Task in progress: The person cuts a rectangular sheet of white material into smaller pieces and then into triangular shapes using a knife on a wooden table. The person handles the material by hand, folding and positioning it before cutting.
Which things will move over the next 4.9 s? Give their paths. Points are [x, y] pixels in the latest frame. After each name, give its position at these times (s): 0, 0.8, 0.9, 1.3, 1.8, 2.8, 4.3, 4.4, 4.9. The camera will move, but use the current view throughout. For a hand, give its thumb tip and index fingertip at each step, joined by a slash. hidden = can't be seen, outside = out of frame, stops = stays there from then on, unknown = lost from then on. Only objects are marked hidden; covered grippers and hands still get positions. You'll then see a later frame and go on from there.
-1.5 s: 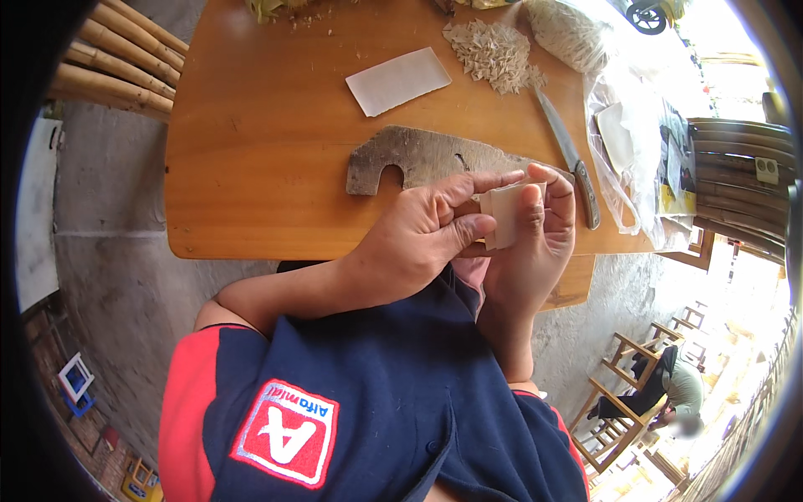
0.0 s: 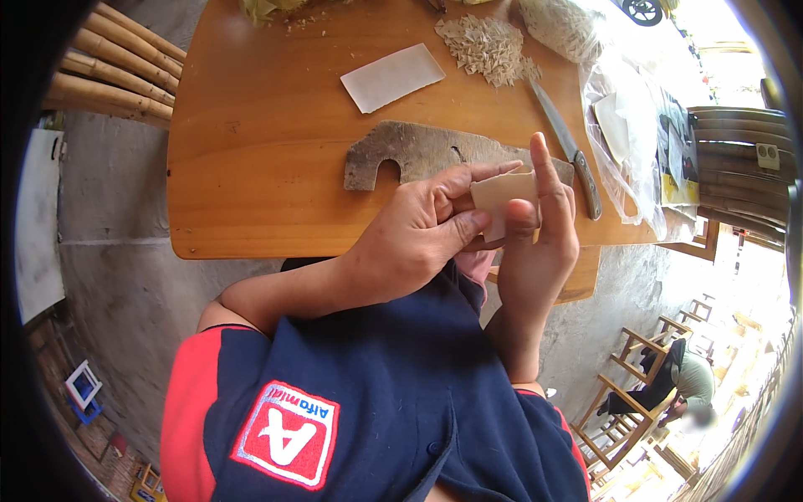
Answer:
white sheet piece: [504, 203] [510, 224] [510, 223] [506, 219] [496, 215] [481, 202] [495, 198] [495, 198] [485, 201]
left hand: [493, 216]/[513, 166] [492, 236]/[518, 201] [491, 234]/[517, 199] [489, 228]/[513, 191] [480, 218]/[497, 189] [465, 204]/[475, 175] [476, 196]/[484, 133] [477, 197]/[485, 133] [474, 223]/[481, 136]
right hand: [509, 189]/[529, 144] [534, 202]/[525, 198] [535, 202]/[525, 198] [526, 200]/[522, 192] [508, 201]/[512, 193] [495, 210]/[508, 195] [480, 230]/[508, 189] [477, 232]/[508, 188] [462, 246]/[496, 190]

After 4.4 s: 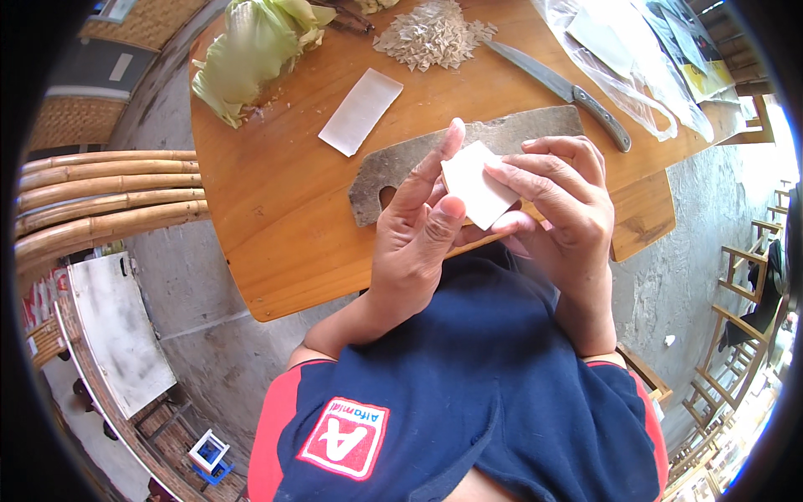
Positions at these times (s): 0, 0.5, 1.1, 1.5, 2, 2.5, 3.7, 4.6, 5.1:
kitchen knife with dark handle: [565, 89] [565, 89] [565, 89] [565, 89] [565, 89] [565, 89] [524, 128] [517, 150] [506, 150]
white sheet piece: [479, 184] [470, 192] [476, 183] [495, 195] [460, 199] [444, 167] [481, 149] stops
square white sheet piece: hidden hidden hidden hidden [517, 104] [379, 103] stops
left hand: [449, 196]/[447, 125] [457, 221]/[443, 131] [469, 214]/[457, 134] [479, 204]/[468, 137] [455, 201]/[449, 148] [446, 170]/[432, 108] [473, 208]/[464, 153] [482, 211]/[471, 158] [485, 215]/[483, 162]
right hand: [479, 223]/[493, 168] [468, 243]/[481, 175] [498, 204]/[494, 185] [563, 155]/[536, 161] [548, 103]/[531, 111] [508, 44]/[502, 18] [559, 164]/[552, 135] [559, 170]/[529, 141] [566, 178]/[511, 139]

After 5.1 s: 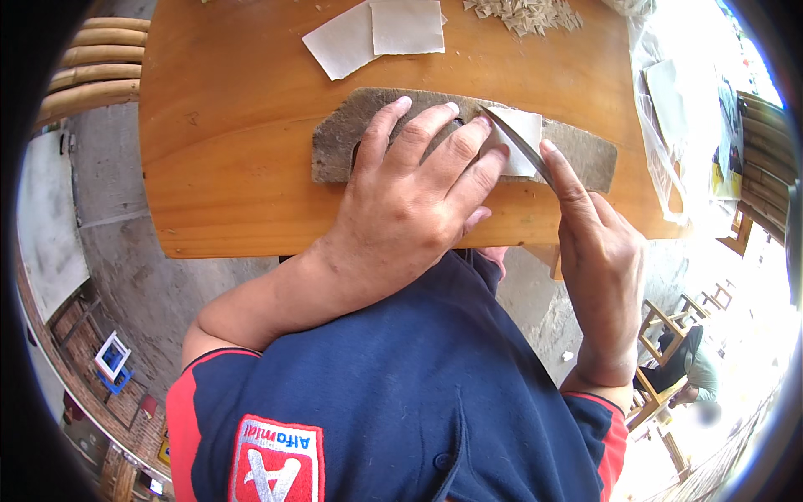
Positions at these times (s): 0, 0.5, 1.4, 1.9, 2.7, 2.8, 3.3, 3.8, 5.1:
kitchen knife with dark handle: [533, 157] [534, 165] [549, 201] [577, 242] [538, 224] [544, 225] [580, 207] [538, 188] [546, 227]
white sheet piece: [514, 142] [514, 142] [514, 142] [521, 153] [497, 151] [488, 151] [502, 138] stops
large white triangular piece: hidden hidden hidden [532, 130] [454, 54] stops
left hand: [470, 212]/[499, 155] [463, 227]/[515, 172] [456, 228]/[513, 169] [514, 144]/[524, 96] [463, 116]/[494, 66] [462, 162]/[492, 111] [476, 152]/[479, 120] [462, 199]/[492, 165] [469, 198]/[496, 159]
right hand: [574, 213]/[545, 148] [569, 238]/[550, 152] [587, 274]/[572, 210] [575, 277]/[584, 229] [549, 256]/[544, 200] [558, 254]/[553, 207] [579, 248]/[587, 190] [555, 241]/[544, 169] [565, 282]/[560, 215]

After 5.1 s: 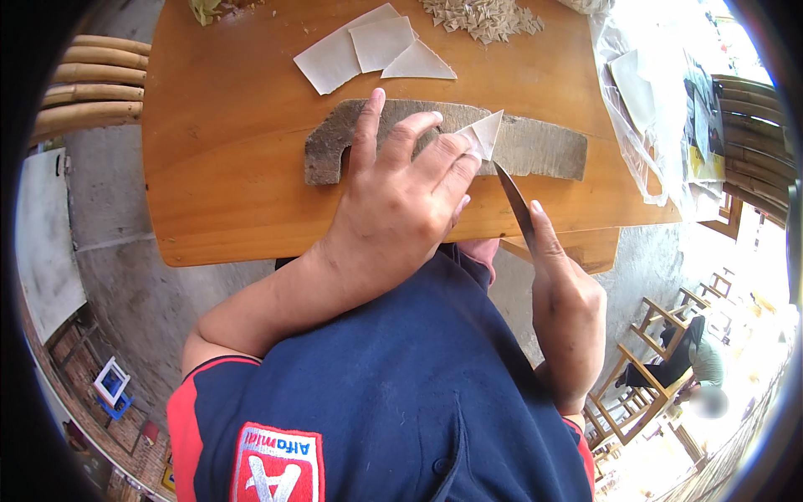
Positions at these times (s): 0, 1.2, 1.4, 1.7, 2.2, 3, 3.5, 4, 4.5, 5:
kitchen knife with dark handle: [521, 211] [552, 229] [554, 228] [557, 213] [574, 155] [527, 124] [520, 149] [509, 163] [500, 171] [496, 170]
white sheet piece: [482, 136] [496, 135] [500, 133] [501, 138] [518, 201] [474, 145] [478, 141] stops
left hand: [450, 197]/[471, 157] [494, 141]/[496, 122] [504, 120]/[499, 109] [501, 125]/[502, 114] [513, 219]/[536, 156] [416, 90]/[443, 63] [446, 182]/[470, 141] [451, 202]/[469, 141] stops
right hand: [550, 270]/[538, 205] [564, 276]/[569, 221] [562, 273]/[569, 221] [554, 252]/[577, 195] [524, 188]/[569, 117] [494, 139]/[520, 105] [526, 185]/[532, 134] [541, 211]/[524, 156] [507, 229]/[515, 162] [490, 239]/[510, 157]

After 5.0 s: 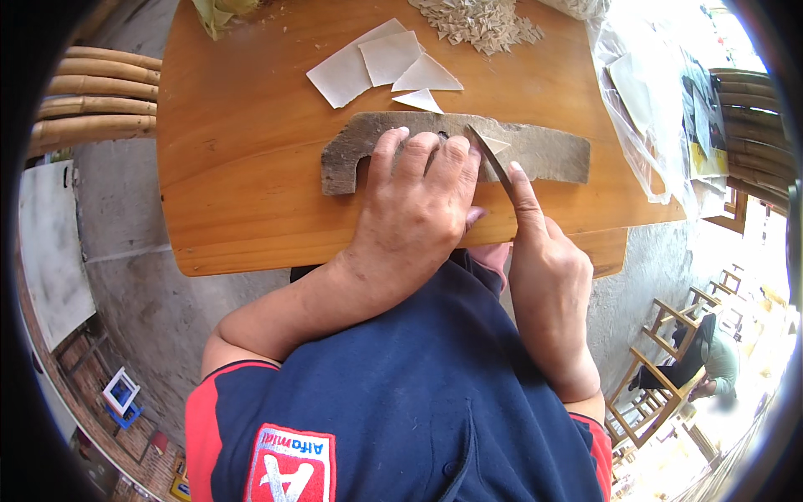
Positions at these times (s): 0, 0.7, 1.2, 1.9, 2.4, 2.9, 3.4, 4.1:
kitchen knife with dark handle: [504, 178] [531, 208] [514, 191] [509, 198] [541, 193] [537, 176] [538, 178] [555, 195]
left hand: [464, 212]/[473, 152] [478, 205]/[489, 139] [469, 204]/[489, 151] [468, 204]/[488, 152] [474, 201]/[497, 155] [470, 203]/[495, 157] [471, 205]/[495, 159] [477, 205]/[501, 150]
right hand: [501, 245]/[518, 165] [552, 256]/[548, 205] [516, 247]/[532, 180] [508, 262]/[528, 190] [564, 235]/[551, 188] [579, 213]/[549, 167] [589, 222]/[550, 169] [574, 237]/[562, 183]

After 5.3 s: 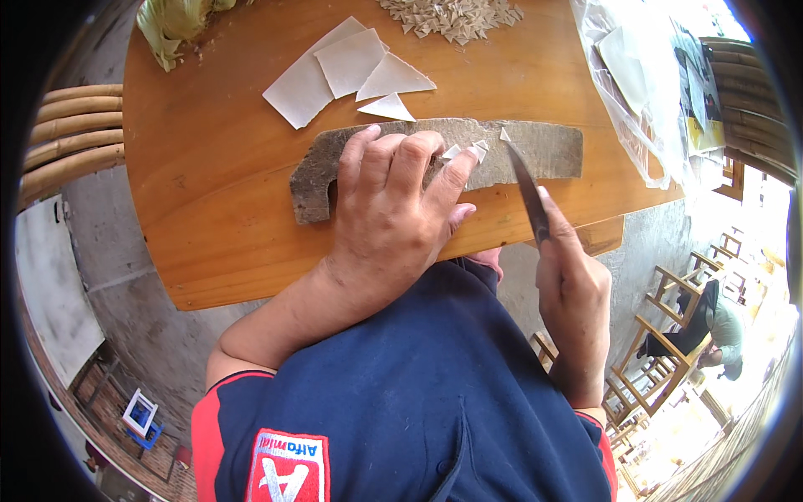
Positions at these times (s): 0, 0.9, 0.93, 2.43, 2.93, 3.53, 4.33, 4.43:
kitchen knife with dark handle: [531, 196] [529, 186] [528, 190] [497, 195] [485, 183] [521, 177] [565, 101] [559, 113]
white sheet piece: [469, 151] hidden hidden [450, 154] [450, 154] [452, 160] [460, 155] [459, 156]
left hand: [457, 207]/[477, 155] [465, 199]/[476, 139] [465, 199]/[477, 138] [453, 202]/[472, 148] [452, 206]/[464, 152] [447, 186]/[452, 163] stops
right hand: [548, 250]/[538, 196] [555, 238]/[542, 189] [553, 239]/[539, 190] [509, 262]/[517, 189] [493, 265]/[507, 190] [564, 199]/[560, 192] [595, 111]/[606, 118] [595, 115]/[607, 126]

